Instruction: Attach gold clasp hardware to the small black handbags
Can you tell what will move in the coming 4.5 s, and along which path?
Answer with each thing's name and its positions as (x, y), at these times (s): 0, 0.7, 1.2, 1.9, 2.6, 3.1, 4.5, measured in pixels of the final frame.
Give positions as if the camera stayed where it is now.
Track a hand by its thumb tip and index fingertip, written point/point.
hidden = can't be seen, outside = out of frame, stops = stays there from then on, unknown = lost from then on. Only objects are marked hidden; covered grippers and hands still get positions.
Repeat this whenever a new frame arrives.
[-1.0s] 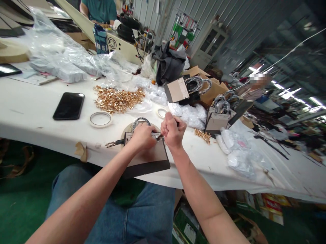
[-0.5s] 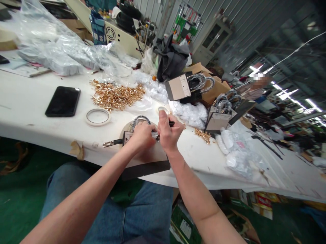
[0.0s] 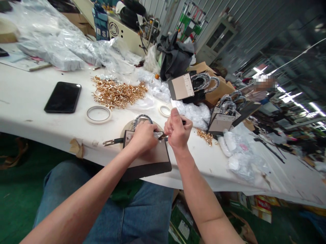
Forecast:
black and beige handbag panel with handle: (150, 160) (150, 157) (150, 155) (150, 155) (150, 155) (150, 155) (140, 156)
dark-handled screwdriver: (172, 129) (178, 131) (165, 125) (170, 130) (174, 123) (169, 127) (155, 133)
left hand: (154, 137)/(158, 133) (153, 136)/(158, 133) (153, 136)/(158, 132) (154, 135)/(157, 132) (154, 136)/(157, 132) (153, 137)/(158, 132) (131, 139)/(127, 138)
right hand: (174, 109)/(174, 129) (187, 107)/(182, 129) (163, 96)/(168, 113) (168, 110)/(169, 130) (175, 91)/(177, 113) (166, 103)/(167, 124) (165, 108)/(157, 134)

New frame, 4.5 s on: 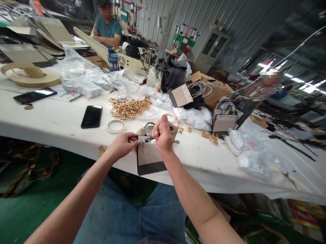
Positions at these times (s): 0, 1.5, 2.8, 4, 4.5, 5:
black and beige handbag panel with handle: (151, 155) (150, 156) (150, 156) (148, 155) (154, 154) (158, 154)
dark-handled screwdriver: (160, 134) (150, 132) (148, 130) (150, 132) (168, 130) (202, 151)
right hand: (164, 115)/(162, 134) (147, 104)/(151, 120) (143, 101)/(150, 118) (151, 111)/(152, 130) (171, 106)/(170, 125) (184, 138)/(190, 145)

